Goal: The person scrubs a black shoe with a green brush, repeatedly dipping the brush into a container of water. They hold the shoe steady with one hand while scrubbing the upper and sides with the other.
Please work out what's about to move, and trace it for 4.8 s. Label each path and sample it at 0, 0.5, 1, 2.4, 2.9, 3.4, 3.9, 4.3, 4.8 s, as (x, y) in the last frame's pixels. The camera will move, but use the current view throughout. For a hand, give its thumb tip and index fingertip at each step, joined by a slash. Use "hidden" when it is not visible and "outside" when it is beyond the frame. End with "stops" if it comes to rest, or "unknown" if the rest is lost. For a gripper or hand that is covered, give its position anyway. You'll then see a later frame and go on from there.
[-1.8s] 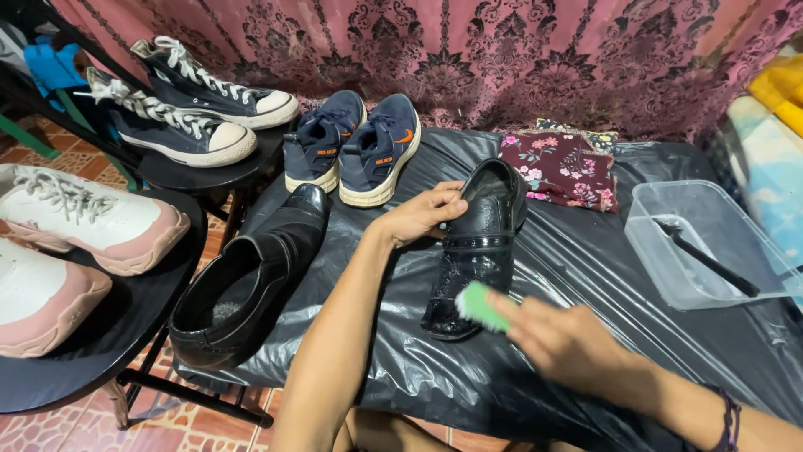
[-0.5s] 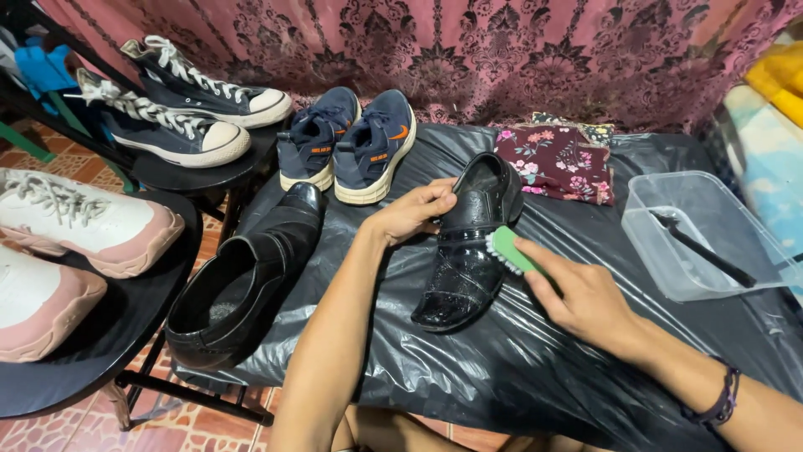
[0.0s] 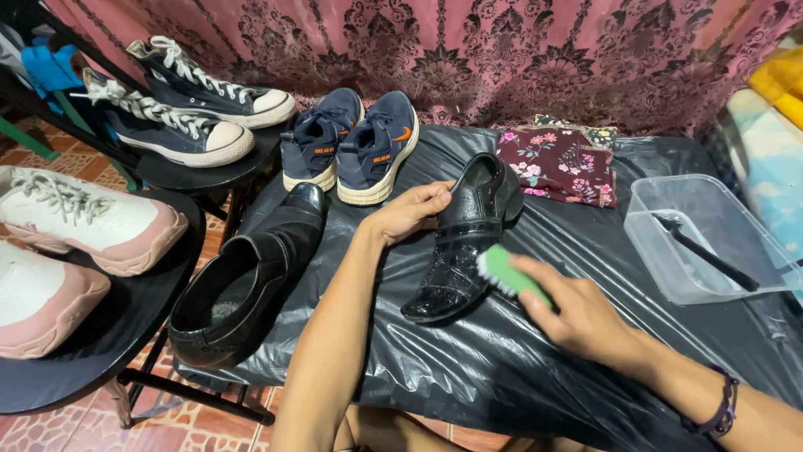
black leather dress shoe: (465, 240) (463, 239) (465, 240) (472, 252) (475, 260) (482, 263) (479, 266) stops
green scrub brush: (512, 275) (505, 288) (521, 262) (482, 296) (496, 302) (719, 171) (696, 212) (696, 209) (688, 210)
left hand: (451, 194)/(440, 210) (448, 194)/(441, 209) (448, 193)/(445, 207) (469, 204)/(443, 213) (480, 214)/(462, 220) (491, 220)/(486, 224) (489, 224)/(488, 218) stops
right hand: (526, 296)/(510, 260) (519, 304)/(504, 272) (536, 281)/(523, 251) (504, 317)/(488, 287) (518, 321)/(505, 290) (745, 191)/(748, 175) (723, 221)/(713, 214) (699, 211)/(698, 188) (685, 197)/(686, 186)

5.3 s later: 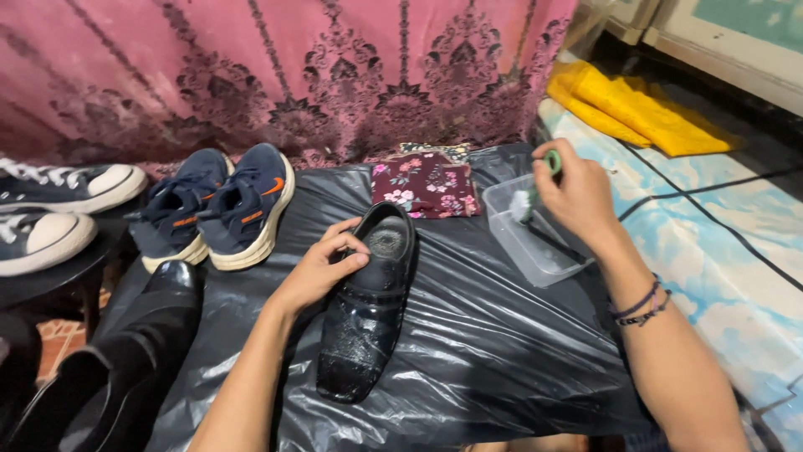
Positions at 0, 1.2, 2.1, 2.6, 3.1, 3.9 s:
green scrub brush: (533, 192) (540, 191) (562, 169) (562, 166) (465, 288) (412, 255)
left hand: (367, 259)/(366, 253) (368, 255)/(370, 255) (397, 270)/(381, 263) (378, 249)/(370, 263) (383, 251)/(383, 265) (368, 241)/(362, 269)
right hand: (537, 168)/(536, 158) (550, 147)/(540, 141) (599, 128)/(587, 127) (633, 147)/(619, 151) (502, 324)/(498, 317) (435, 291)/(413, 252)

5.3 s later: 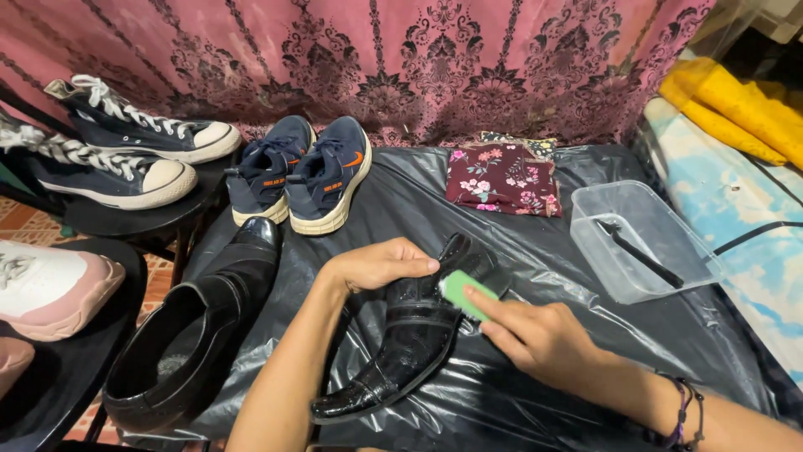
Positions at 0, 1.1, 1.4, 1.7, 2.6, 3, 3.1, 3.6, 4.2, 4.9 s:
black leather dress shoe: (417, 329) (409, 315) stops
green scrub brush: (472, 298) (465, 246) (468, 259) (455, 287) (468, 265) (474, 262) (461, 284) (482, 257) (462, 292) (475, 286)
left hand: (429, 263)/(424, 282) (429, 255)/(431, 260) (429, 259)/(419, 277) (428, 257)/(437, 270) (427, 255)/(443, 266) (428, 258)/(444, 271) (427, 258)/(449, 264) (427, 259)/(447, 269) (429, 260)/(420, 282) (429, 263)/(417, 283)
right hand: (488, 323)/(464, 292) (476, 260)/(458, 244) (485, 283)/(467, 251) (478, 308)/(457, 276) (485, 290)/(469, 254) (486, 291)/(472, 255) (479, 310)/(460, 275) (495, 280)/(482, 246) (480, 310)/(456, 278) (489, 305)/(463, 272)

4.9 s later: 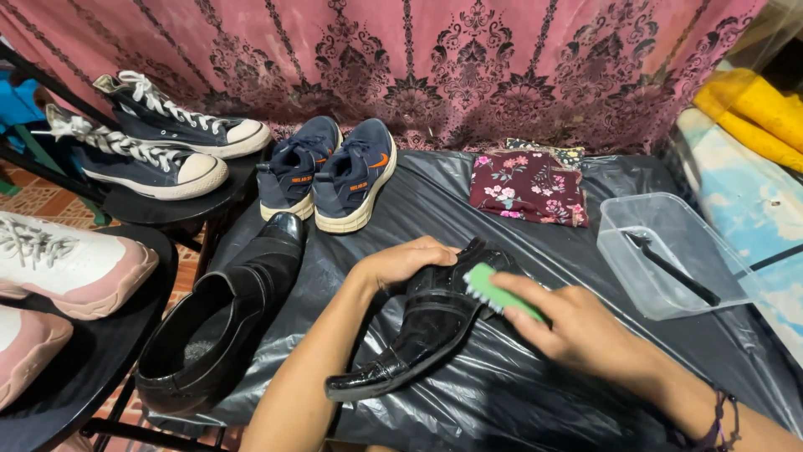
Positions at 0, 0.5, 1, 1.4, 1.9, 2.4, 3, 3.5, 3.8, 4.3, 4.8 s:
green scrub brush: (502, 293) (501, 293) (504, 286) (494, 300) (501, 289) (517, 274) (506, 290) (489, 293) (501, 279) (487, 302) (500, 271)
left hand: (457, 267)/(444, 286) (454, 262)/(471, 273) (453, 259)/(456, 280) (450, 260)/(465, 272) (447, 257)/(464, 270) (450, 258)/(463, 273) (450, 257)/(459, 271) (455, 257)/(465, 260) (456, 262)/(448, 279) (449, 257)/(441, 271) (455, 259)/(459, 276)
right hand: (516, 313)/(490, 278) (512, 317)/(493, 285) (515, 307)/(501, 273) (509, 330)/(493, 286) (518, 317)/(502, 278) (528, 302)/(517, 263) (517, 317)/(505, 276) (504, 323)/(491, 282) (514, 303)/(500, 274) (510, 326)/(490, 302) (522, 297)/(507, 263)

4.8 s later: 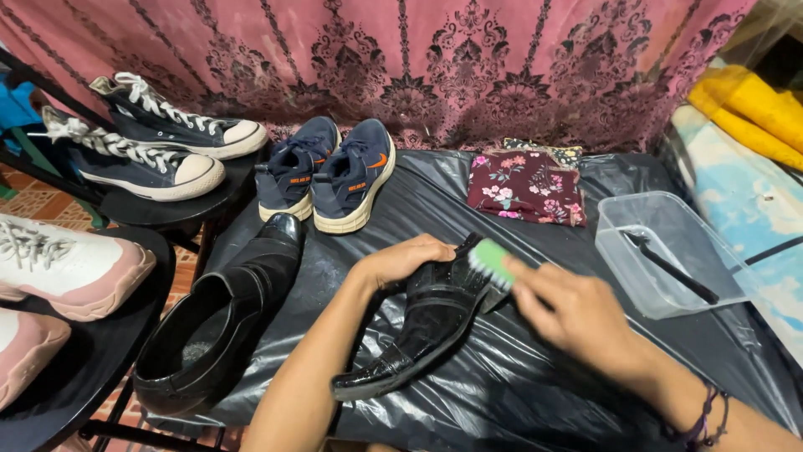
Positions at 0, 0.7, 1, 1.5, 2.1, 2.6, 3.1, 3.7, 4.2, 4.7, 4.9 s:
green scrub brush: (497, 266) (493, 289) (494, 288) (492, 298) (517, 252) (490, 280) (484, 289) (505, 267) (501, 270) (501, 273) (517, 260)
right hand: (519, 292)/(504, 259) (512, 313)/(500, 290) (515, 313)/(503, 289) (515, 323)/(499, 297) (533, 280)/(525, 251) (520, 309)/(509, 284) (515, 314)/(502, 291) (530, 292)/(516, 270) (528, 289)/(512, 276) (531, 297)/(517, 275) (539, 283)/(527, 265)

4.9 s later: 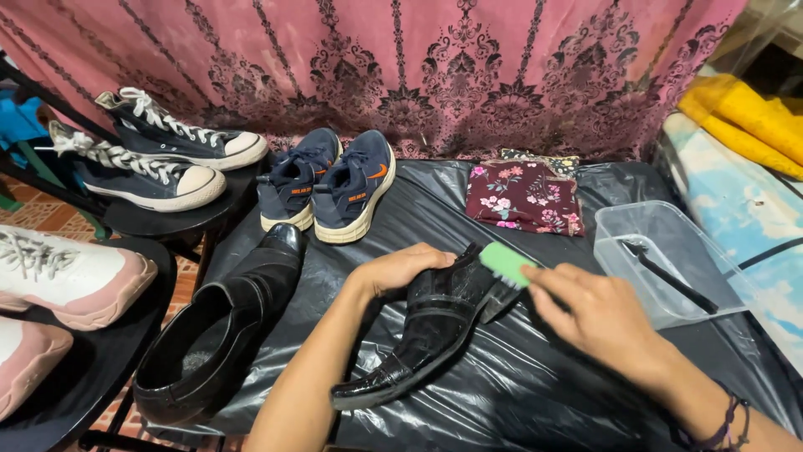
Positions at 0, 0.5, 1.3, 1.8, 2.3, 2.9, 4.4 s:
green scrub brush: (513, 267) (510, 285) (507, 271) (502, 272) (502, 297) (666, 232) (634, 241)
left hand: (451, 261)/(458, 279) (450, 261)/(452, 280) (447, 259)/(449, 278) (450, 261)/(434, 278) (451, 259)/(439, 279) (446, 260)/(461, 269) (446, 264)/(450, 282)
right hand: (535, 290)/(524, 272) (536, 316)/(522, 299) (530, 304)/(518, 280) (523, 292)/(509, 284) (522, 318)/(505, 297) (694, 242)/(686, 239) (617, 234)/(607, 239)

